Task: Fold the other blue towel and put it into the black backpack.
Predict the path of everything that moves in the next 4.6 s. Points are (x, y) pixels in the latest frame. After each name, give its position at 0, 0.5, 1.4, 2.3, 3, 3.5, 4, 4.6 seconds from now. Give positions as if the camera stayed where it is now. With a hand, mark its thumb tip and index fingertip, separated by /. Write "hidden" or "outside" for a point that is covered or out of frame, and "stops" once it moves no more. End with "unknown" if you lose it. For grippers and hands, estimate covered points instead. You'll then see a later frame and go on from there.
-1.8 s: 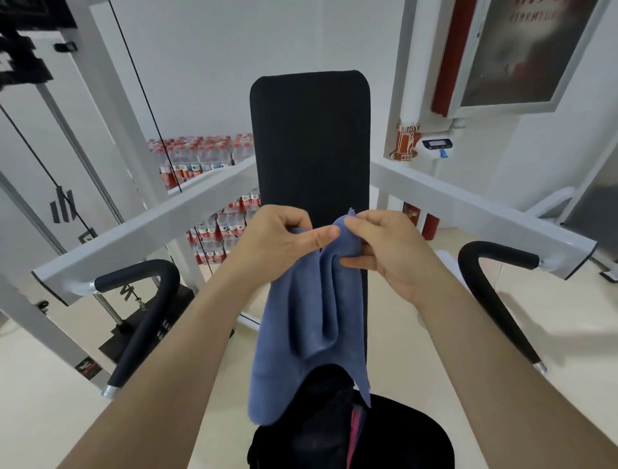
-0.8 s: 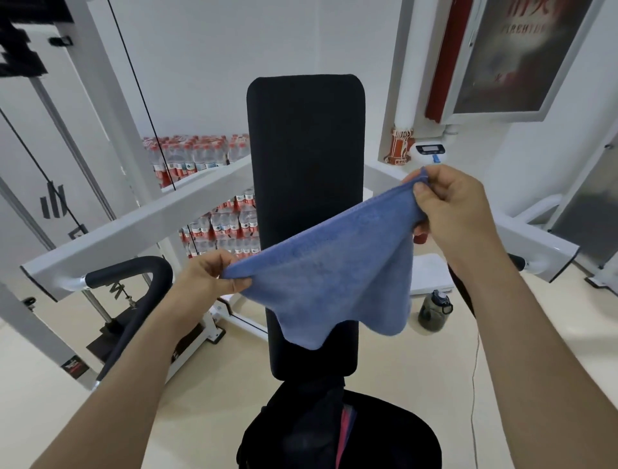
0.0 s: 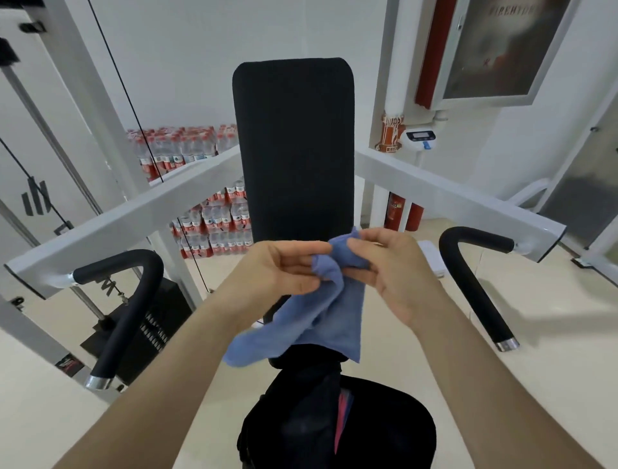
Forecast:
blue towel: (317, 309) (336, 326) (317, 293) (306, 330) (283, 319) (277, 373) (291, 325) (336, 263)
left hand: (320, 283)/(333, 252) (326, 240)/(319, 241) (299, 250)/(290, 262) (350, 231)/(331, 234) (235, 182)/(249, 201) (200, 318)/(209, 325) (263, 273)/(266, 264) (334, 238)/(342, 220)
right hand: (348, 239)/(341, 240) (331, 240)/(319, 240) (362, 229)/(357, 221) (336, 205)/(327, 197) (412, 331)/(355, 313) (351, 361)/(348, 352) (335, 284)/(342, 300) (336, 232)/(339, 249)

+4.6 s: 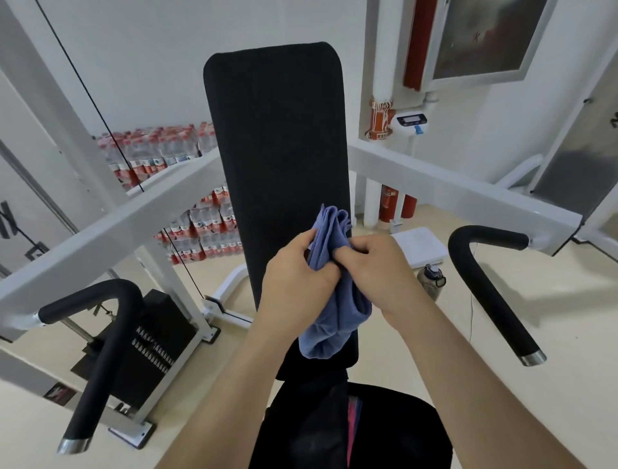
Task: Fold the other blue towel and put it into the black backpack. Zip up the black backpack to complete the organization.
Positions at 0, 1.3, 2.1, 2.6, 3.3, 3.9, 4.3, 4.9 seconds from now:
blue towel: (338, 290) (342, 280) (390, 403) (330, 425) (345, 406) stops
black backpack: (346, 427) (346, 427) outside outside outside outside outside (299, 451)
left hand: (334, 259)/(341, 236) (315, 279)/(322, 277) (351, 437)/(331, 388) (299, 409)/(304, 400) (308, 407)/(304, 387) (326, 408)/(312, 393) (282, 434)/(263, 416) (236, 412)/(233, 379)
right hand: (335, 249)/(340, 268) (387, 243)/(375, 245) (396, 389)/(389, 379) (337, 424)/(334, 416) (330, 407)/(326, 406) (402, 403)/(429, 385) (413, 417)/(412, 411) (341, 416)/(354, 448)

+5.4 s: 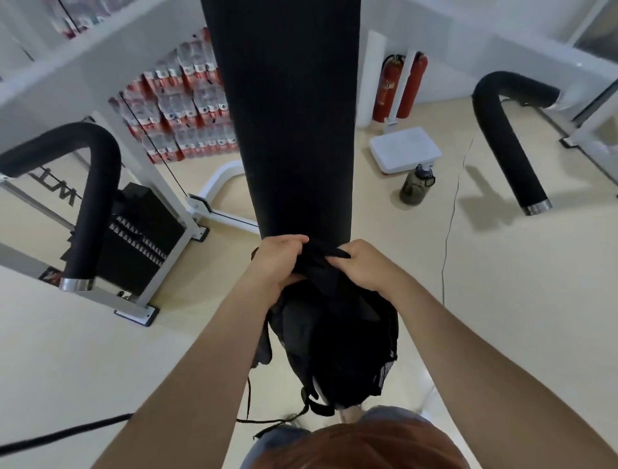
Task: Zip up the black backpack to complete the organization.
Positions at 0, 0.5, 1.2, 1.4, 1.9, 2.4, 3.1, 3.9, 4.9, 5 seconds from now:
black backpack: (330, 324) (345, 313) (357, 310) (345, 330) (344, 324) (347, 307) (334, 298) (326, 297) (352, 292) (347, 296)
left hand: (296, 251)/(315, 236) (330, 257)/(333, 240) (341, 289)/(323, 296) (344, 321)/(333, 324) (324, 320)/(320, 316) (316, 290)/(320, 283) (357, 272)/(342, 290) (345, 263)/(331, 278) (306, 259)/(306, 268) (324, 254)/(321, 262)
right hand: (323, 255)/(335, 276) (338, 252)/(340, 266) (393, 294)/(387, 289) (386, 309)/(379, 304) (387, 321)/(388, 317) (374, 272)/(377, 282) (372, 280)/(353, 271) (356, 292)/(359, 283) (377, 265)/(387, 261) (347, 271)/(355, 252)

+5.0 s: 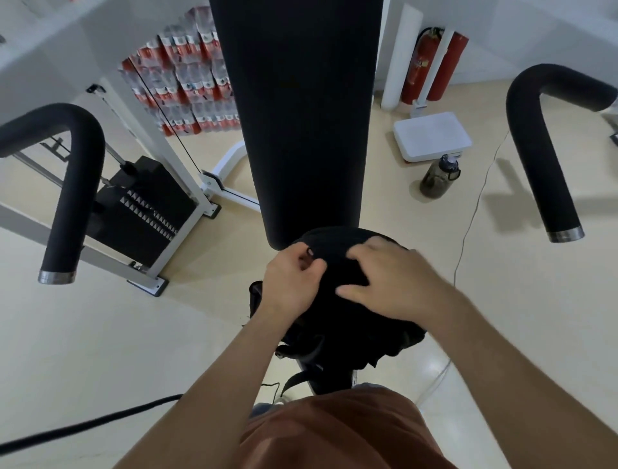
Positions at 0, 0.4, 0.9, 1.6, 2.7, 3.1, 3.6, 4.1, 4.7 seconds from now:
black backpack: (336, 309) (334, 316) (344, 294) (330, 283) (327, 305) (331, 302) (333, 300) (321, 279) (320, 268)
left hand: (317, 260)/(312, 270) (317, 271)/(312, 279) (296, 233)/(294, 241) (346, 243)/(337, 256) (319, 253)/(310, 264) (290, 243)/(287, 236) (291, 258)/(310, 252) (250, 276)/(241, 259) (319, 246)/(310, 216)
right hand: (338, 283)/(351, 262) (335, 287)/(347, 292) (313, 233)/(322, 233) (355, 258)/(359, 259) (328, 274)/(333, 268) (341, 271)/(348, 268) (361, 326)/(370, 261) (380, 229)/(348, 207) (332, 245)/(327, 190)

